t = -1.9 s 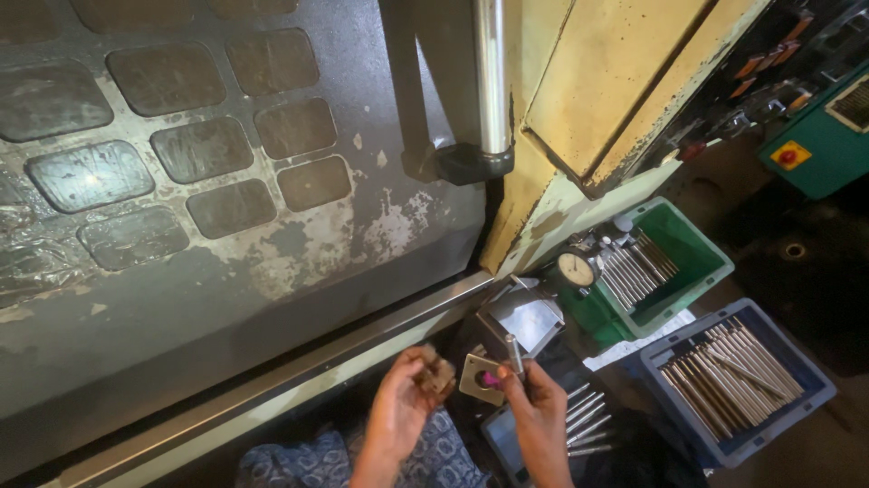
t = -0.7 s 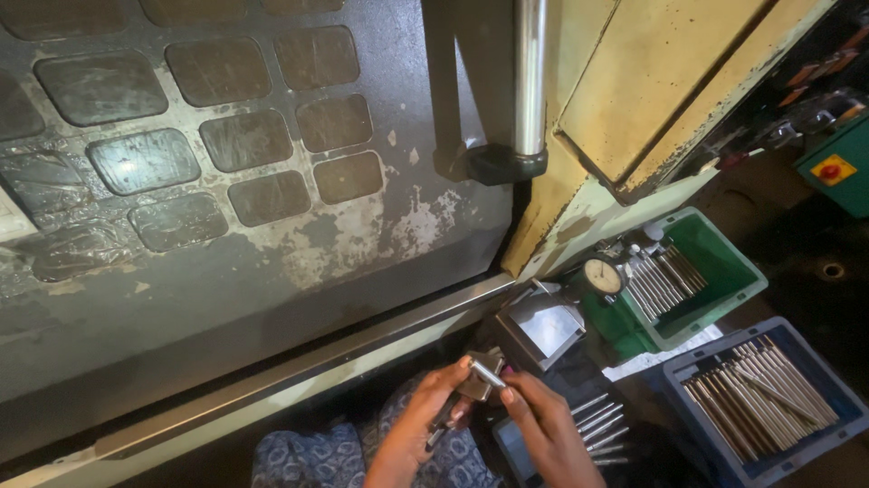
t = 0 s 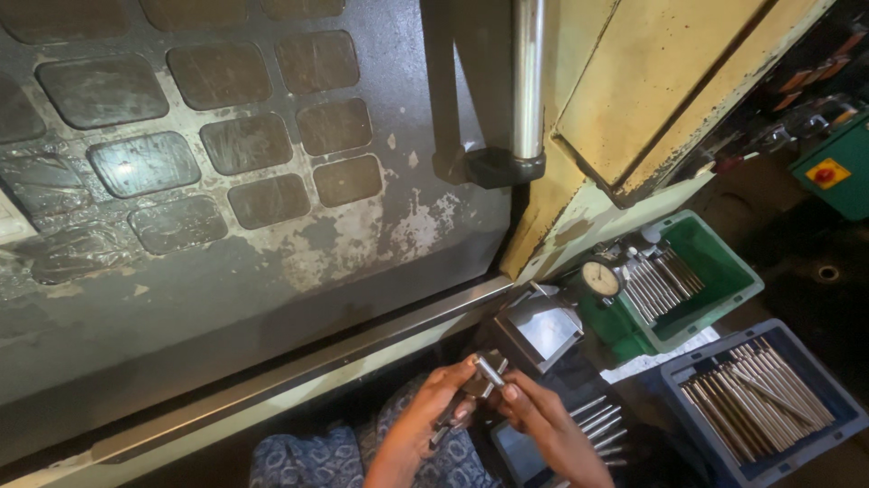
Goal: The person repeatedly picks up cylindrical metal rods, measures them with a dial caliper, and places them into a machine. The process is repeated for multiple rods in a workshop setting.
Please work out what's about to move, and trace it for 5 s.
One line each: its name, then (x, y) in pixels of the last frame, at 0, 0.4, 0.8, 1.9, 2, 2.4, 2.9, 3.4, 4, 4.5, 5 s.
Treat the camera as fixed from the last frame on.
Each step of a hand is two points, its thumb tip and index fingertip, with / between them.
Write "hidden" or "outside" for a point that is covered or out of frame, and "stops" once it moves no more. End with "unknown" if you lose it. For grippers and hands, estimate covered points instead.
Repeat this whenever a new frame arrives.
machined steel rod: (496, 378) (507, 386) (548, 373) (476, 368) (490, 364) (492, 360) (572, 315) (562, 304) (636, 295) hidden hidden
flat metal gauge block: (481, 380) (490, 378) (478, 365) (457, 368) (464, 368) (474, 374) (487, 365) stops
left hand: (469, 361)/(484, 378) (480, 358)/(491, 386) (464, 348)/(482, 373) (436, 346)/(450, 346) (439, 347)/(452, 343) (456, 351)/(469, 347) (465, 367)/(471, 355) (465, 366)/(472, 360) (477, 375)/(485, 369) (489, 380)/(499, 379) (546, 421)/(550, 424)
right hand: (511, 390)/(496, 397) (506, 402)/(498, 373) (521, 365)/(521, 377) (472, 380)/(482, 360) (483, 370)/(491, 353) (478, 370)/(486, 347) (563, 323)/(573, 315) (555, 308)/(562, 300) (630, 285)/(641, 285) (604, 350)/(610, 362) (570, 397)/(601, 391)

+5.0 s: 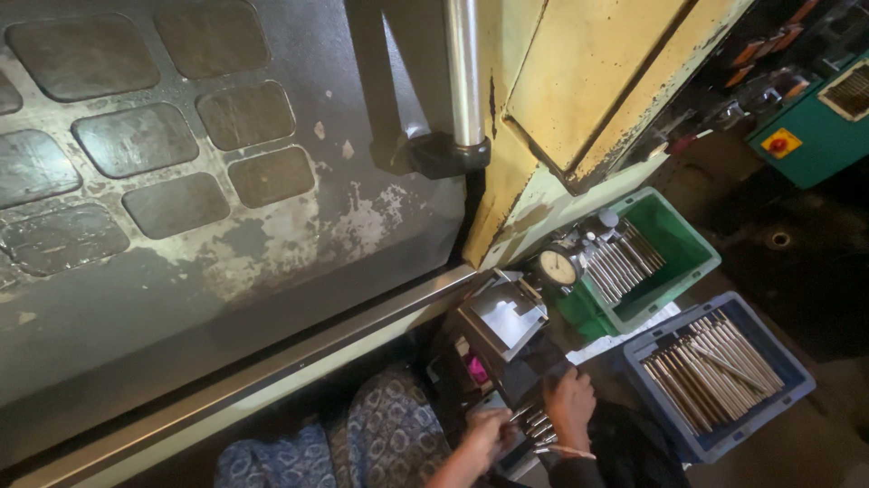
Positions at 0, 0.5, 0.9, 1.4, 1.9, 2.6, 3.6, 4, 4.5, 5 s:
steel rod: hidden (498, 388) (503, 397) (455, 378) (352, 145) (306, 121) (314, 122) stops
left hand: (518, 399)/(522, 401) (488, 395)/(489, 386) (510, 409)/(504, 383) (401, 351)/(405, 346) (153, 154)/(133, 121) (173, 83)/(75, 4) (199, 112)/(112, 38) (198, 110)/(82, 42) (188, 107)/(43, 55) (189, 109)/(52, 58)
right hand: (542, 373)/(571, 365) (525, 348)/(512, 361) (489, 350)/(474, 359) (454, 381)/(432, 358) (317, 133)/(324, 92) (284, 111)/(276, 68) (292, 109)/(285, 66) stops

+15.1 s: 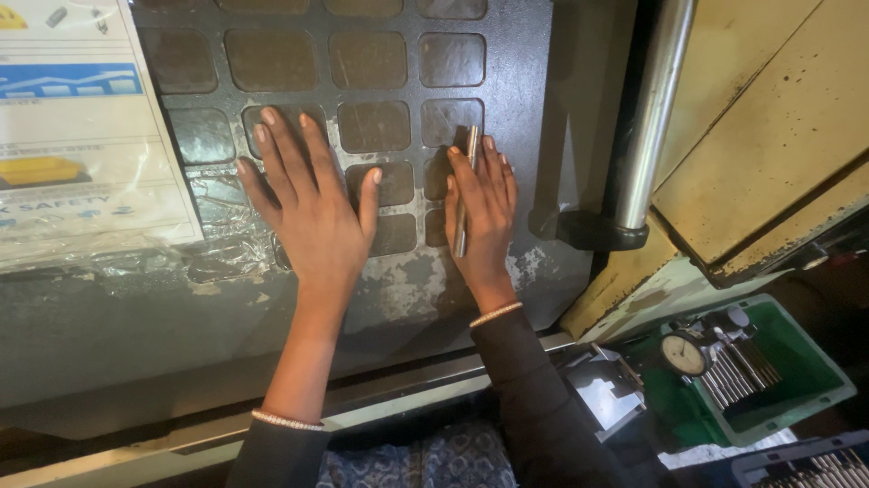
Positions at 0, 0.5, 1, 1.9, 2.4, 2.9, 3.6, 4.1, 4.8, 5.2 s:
left hand: (373, 166)/(303, 121) (354, 165)/(305, 121) (406, 179)/(304, 118) (371, 167)/(301, 120) (382, 170)/(299, 120) (362, 166)/(300, 120) (368, 170)/(301, 119) (384, 171)/(301, 118) unknown

